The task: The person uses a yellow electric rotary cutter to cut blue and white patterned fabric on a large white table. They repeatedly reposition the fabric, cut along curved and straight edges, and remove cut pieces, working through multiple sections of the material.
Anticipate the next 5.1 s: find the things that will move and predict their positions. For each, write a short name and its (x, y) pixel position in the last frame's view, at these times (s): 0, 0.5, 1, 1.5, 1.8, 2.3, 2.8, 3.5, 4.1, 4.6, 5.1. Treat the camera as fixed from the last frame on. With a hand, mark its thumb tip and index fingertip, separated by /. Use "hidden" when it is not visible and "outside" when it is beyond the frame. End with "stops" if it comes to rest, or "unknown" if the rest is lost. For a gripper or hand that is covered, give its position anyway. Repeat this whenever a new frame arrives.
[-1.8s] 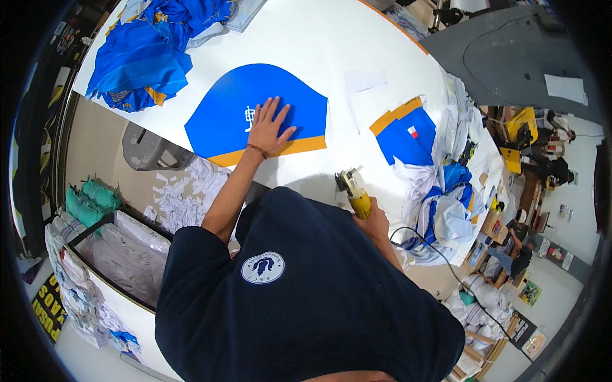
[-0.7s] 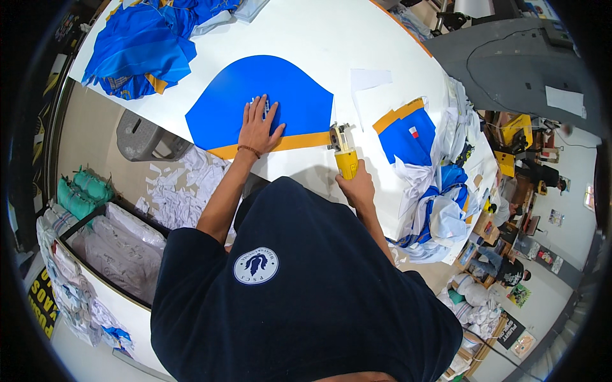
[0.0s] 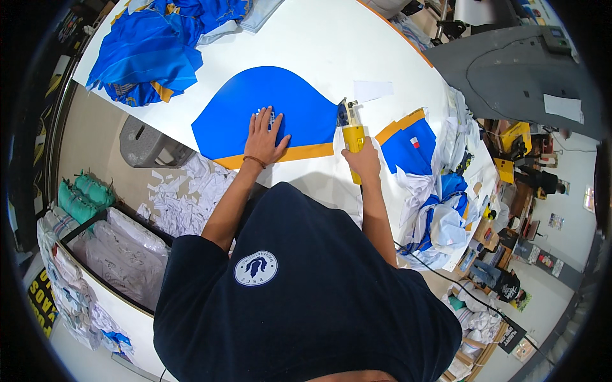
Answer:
yellow electric rotary cutter: (352, 132) (357, 139) (365, 208) (373, 230) (371, 237) (373, 228) (378, 227) (376, 211) (391, 166) (418, 174) (366, 225)
blue sleeve piece with white logo: (265, 115) (248, 114) outside hidden hidden hidden hidden hidden hidden hidden hidden
blue sleeve piece with red-white flag: (409, 145) (409, 145) (409, 145) (409, 145) (409, 145) (407, 141) (349, 170) (331, 82) (297, 122) (323, 116) (340, 121)
large white fabric offcut: (415, 193) (415, 193) (415, 193) (415, 193) (415, 193) (415, 193) (393, 191) (387, 48) (380, 106) (399, 120) (407, 141)
left hand: (288, 137)/(280, 113) (257, 104)/(255, 97) outside (329, 150)/(339, 129) (357, 133)/(363, 109) (370, 152)/(383, 138) (361, 182)/(373, 168) (350, 131)/(360, 111) (278, 134)/(276, 110) (321, 112)/(316, 84) (316, 194)/(329, 175)
right hand: (345, 152)/(362, 144) (344, 154)/(353, 146) (350, 218)/(361, 210) (358, 235)/(367, 232) (358, 240)/(366, 237) (360, 232)/(368, 230) (366, 231)/(371, 229) (363, 220)/(370, 217) (381, 172)/(382, 171) (408, 176)/(407, 177) (355, 235)/(365, 235)

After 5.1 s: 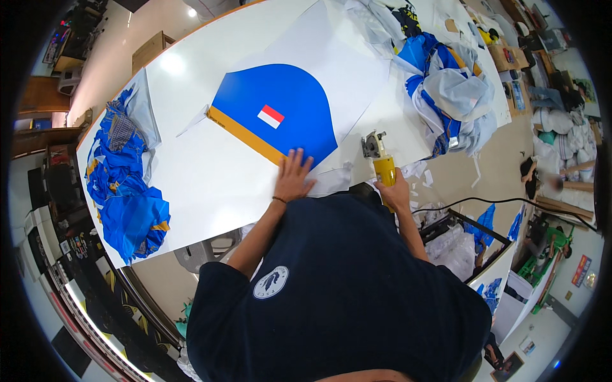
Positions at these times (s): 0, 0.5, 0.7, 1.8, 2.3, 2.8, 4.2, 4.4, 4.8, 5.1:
yellow electric rotary cutter: (382, 163) (373, 172) (368, 176) (361, 145) (356, 110) (342, 81) (263, 62) (244, 65) (308, 57) (397, 131)
blue sleeve piece with red-white flag: (274, 115) (282, 117) (281, 117) (284, 117) (283, 118) (284, 120) (289, 119) (290, 120) (256, 151) (273, 134)
large white fabric offcut: (339, 67) (339, 67) (339, 67) (339, 67) (339, 67) (339, 67) (339, 67) (339, 67) (356, 68) hidden
left hand: (316, 181)/(310, 158) (332, 208)/(339, 198) (301, 170)/(292, 149) (298, 165)/(282, 142) (295, 164)/(277, 142) (291, 161)/(270, 145) (295, 162)/(276, 145) (295, 162)/(279, 145) (229, 149)/(217, 150) (284, 98)/(261, 86)
right hand: (378, 181)/(390, 172) (370, 191)/(384, 178) (363, 193)/(378, 182) (356, 166)/(372, 156) (356, 131)/(370, 118) (351, 99)/(358, 83) (282, 66)/(270, 49) (263, 69)/(255, 52) (316, 75)/(317, 63) (391, 147)/(396, 137)

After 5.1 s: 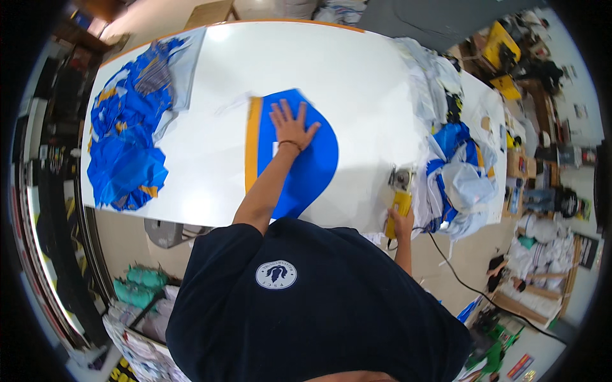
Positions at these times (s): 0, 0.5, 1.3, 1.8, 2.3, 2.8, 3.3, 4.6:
yellow electric rotary cutter: (401, 199) (384, 246) (377, 196) (377, 182) (372, 159) (374, 138) (364, 197) (346, 179)
blue sleeve piece with red-white flag: (291, 153) (317, 168) (293, 172) (293, 172) (295, 172) (288, 167) (259, 143) (267, 148)
left hand: (320, 128)/(305, 106) (301, 175)/(292, 148) (252, 183)/(229, 168) (254, 183)/(230, 168) (256, 184)/(232, 169) (247, 168)/(227, 146) (293, 143)/(275, 121) (291, 163)/(270, 144)
right hand: (390, 211)/(397, 203) (375, 257)/(388, 253) (372, 213)/(387, 206) (372, 199)/(386, 194) (367, 176)/(381, 170) (368, 154)/(382, 151) (364, 215)/(377, 204) (347, 198)/(360, 186)

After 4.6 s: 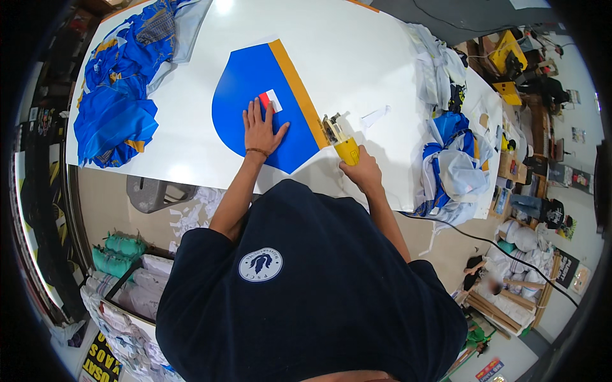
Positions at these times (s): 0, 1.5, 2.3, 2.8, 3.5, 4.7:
yellow electric rotary cutter: (343, 145) (328, 137) (318, 114) (312, 83) (364, 156) (412, 204)
blue sleeve piece with red-white flag: (265, 105) (236, 119) (235, 120) (235, 118) (84, 61) hidden
small white fabric scrap: (375, 117) (375, 117) (375, 117) (375, 117) (375, 117) (388, 206)
left hand: (288, 123)/(269, 101) (248, 127)/(234, 111) (250, 129)/(237, 114) (251, 128)/(237, 112) (112, 51)/(97, 56) (358, 208)/(372, 200)
right hand: (342, 165)/(357, 155) (332, 157)/(345, 143) (322, 135)/(338, 125) (313, 102)/(327, 93) (357, 170)/(361, 166) (395, 210)/(398, 206)

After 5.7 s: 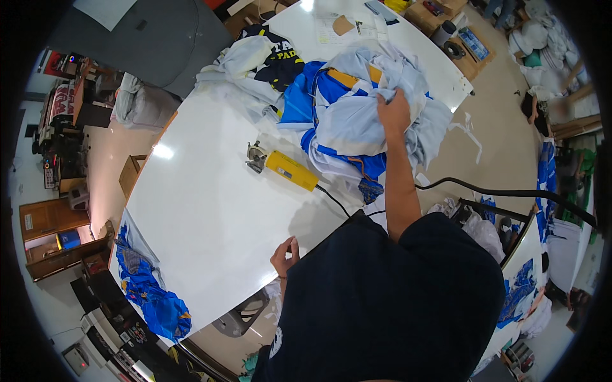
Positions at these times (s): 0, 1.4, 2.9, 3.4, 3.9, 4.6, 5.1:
large blue and white fabric with city print: (368, 110) (138, 82) (125, 267) (148, 171) (121, 236) (186, 222) (184, 239)
right hand: (375, 97)/(391, 92) (403, 109)/(417, 100) (73, 97)/(78, 85) unknown

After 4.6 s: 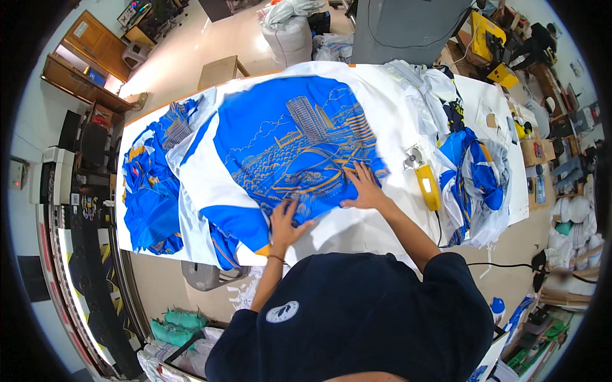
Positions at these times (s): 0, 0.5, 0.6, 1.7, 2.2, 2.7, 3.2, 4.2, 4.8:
yellow electric rotary cutter: (426, 183) (426, 183) (426, 183) (426, 183) (426, 183) (426, 183) (426, 183) (408, 241) (403, 274)
large blue and white fabric with city print: (287, 153) (286, 167) (293, 190) (292, 172) (284, 167) (296, 173) (294, 174) (306, 190) (306, 190)
left hand: (312, 224)/(297, 202) (282, 232)/(272, 210) (205, 209)/(202, 197) (92, 233)/(88, 219) (152, 239)/(150, 236) (257, 200)/(234, 189) (241, 218)/(213, 216) unknown
right hand: (343, 202)/(347, 170) (359, 207)/(361, 201) (398, 211)/(393, 201) (458, 177)/(460, 162) (396, 207)/(391, 195) (380, 221)/(386, 201) (401, 214)/(409, 202) (395, 257)/(410, 244) (394, 288)/(410, 278)

